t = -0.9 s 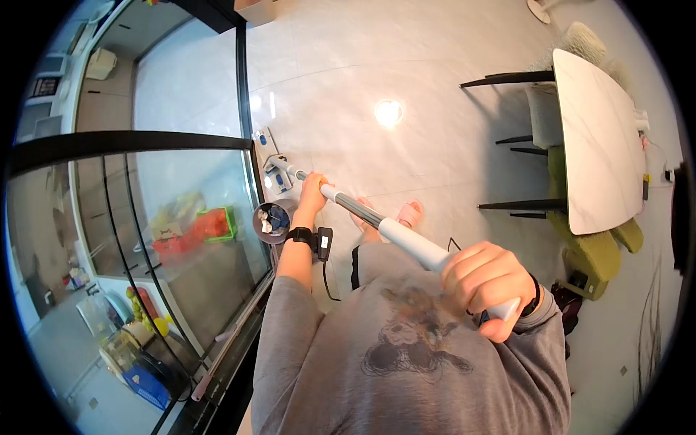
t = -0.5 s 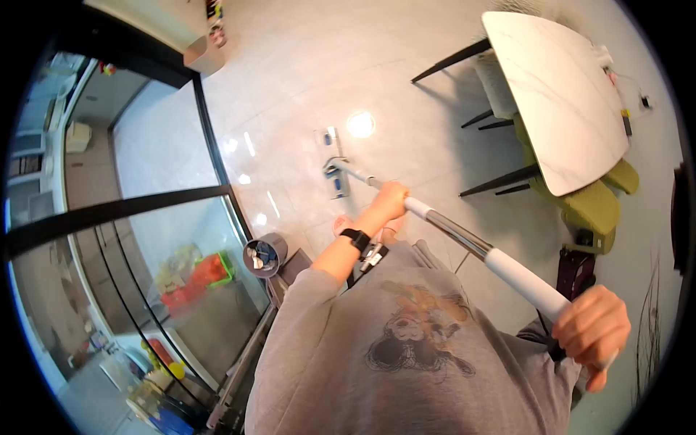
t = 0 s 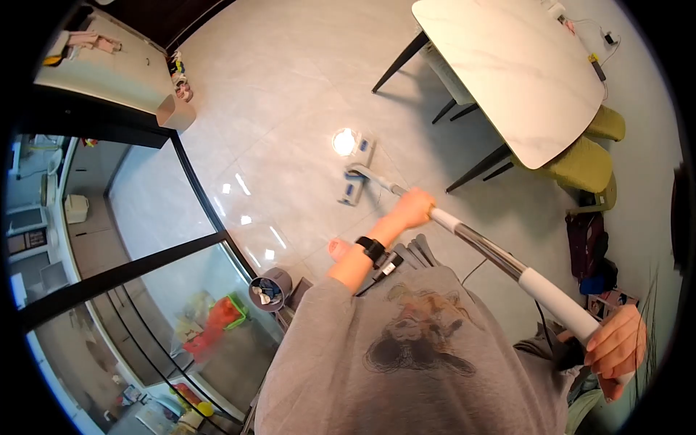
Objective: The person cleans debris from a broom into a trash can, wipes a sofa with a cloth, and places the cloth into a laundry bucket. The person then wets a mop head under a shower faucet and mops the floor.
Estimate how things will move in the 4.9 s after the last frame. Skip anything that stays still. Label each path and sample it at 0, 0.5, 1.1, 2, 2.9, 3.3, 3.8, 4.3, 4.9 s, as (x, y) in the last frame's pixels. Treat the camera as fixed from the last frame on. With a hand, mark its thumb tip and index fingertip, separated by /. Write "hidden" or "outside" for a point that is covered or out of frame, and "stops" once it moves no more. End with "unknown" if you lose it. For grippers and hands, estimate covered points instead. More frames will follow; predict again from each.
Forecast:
flat mop with white and silver handle: (461, 229) (422, 175) (485, 242) (187, 140) outside outside outside outside outside
left hand: (428, 212)/(427, 208) (393, 177)/(394, 167) (452, 239)/(454, 230) (223, 156)/(216, 156) (277, 24)/(270, 25) outside outside outside outside
right hand: (594, 394)/(601, 368) (560, 256)/(556, 257) (622, 356)/(621, 341) (145, 119)/(155, 115) outside outside outside outside unknown

